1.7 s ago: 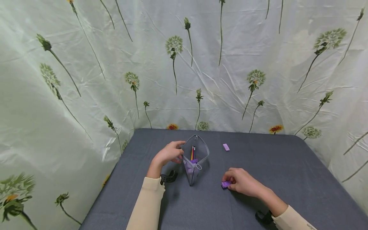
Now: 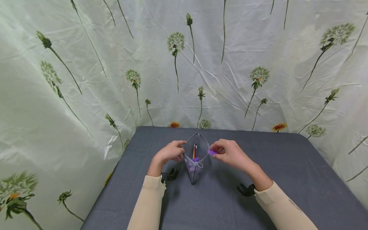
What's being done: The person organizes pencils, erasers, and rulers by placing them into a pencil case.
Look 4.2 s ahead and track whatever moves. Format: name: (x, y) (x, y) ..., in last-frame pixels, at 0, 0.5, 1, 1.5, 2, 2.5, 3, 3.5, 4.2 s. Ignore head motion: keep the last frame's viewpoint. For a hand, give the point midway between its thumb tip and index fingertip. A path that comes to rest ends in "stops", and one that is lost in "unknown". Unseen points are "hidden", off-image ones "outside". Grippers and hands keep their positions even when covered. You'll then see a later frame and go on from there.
dark purple eraser: (212, 153) (205, 144) (198, 142) (195, 142) (193, 148) (195, 155) stops
right hand: (210, 155) (203, 147) (197, 146) (194, 145) (193, 146) (202, 137) (218, 132) (225, 141) (227, 147)

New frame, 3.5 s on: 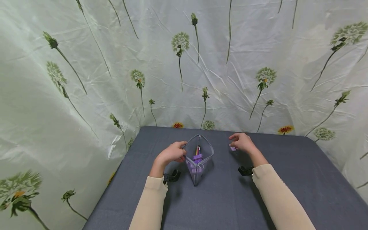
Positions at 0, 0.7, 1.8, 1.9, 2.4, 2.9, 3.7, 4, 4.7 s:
pale lilac eraser: (232, 148) (232, 147) (233, 148) (233, 148) (232, 147) (224, 141) (212, 143) (208, 144) (201, 146)
right hand: (229, 143) (231, 148) (232, 150) (232, 150) (231, 149) (224, 143) (211, 144) (207, 145) (200, 148)

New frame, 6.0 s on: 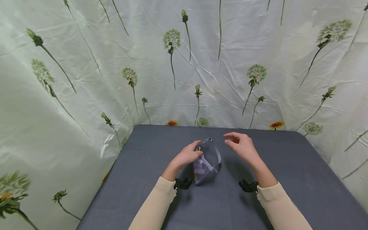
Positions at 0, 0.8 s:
left hand: (201, 147) (214, 159)
right hand: (223, 140) (237, 149)

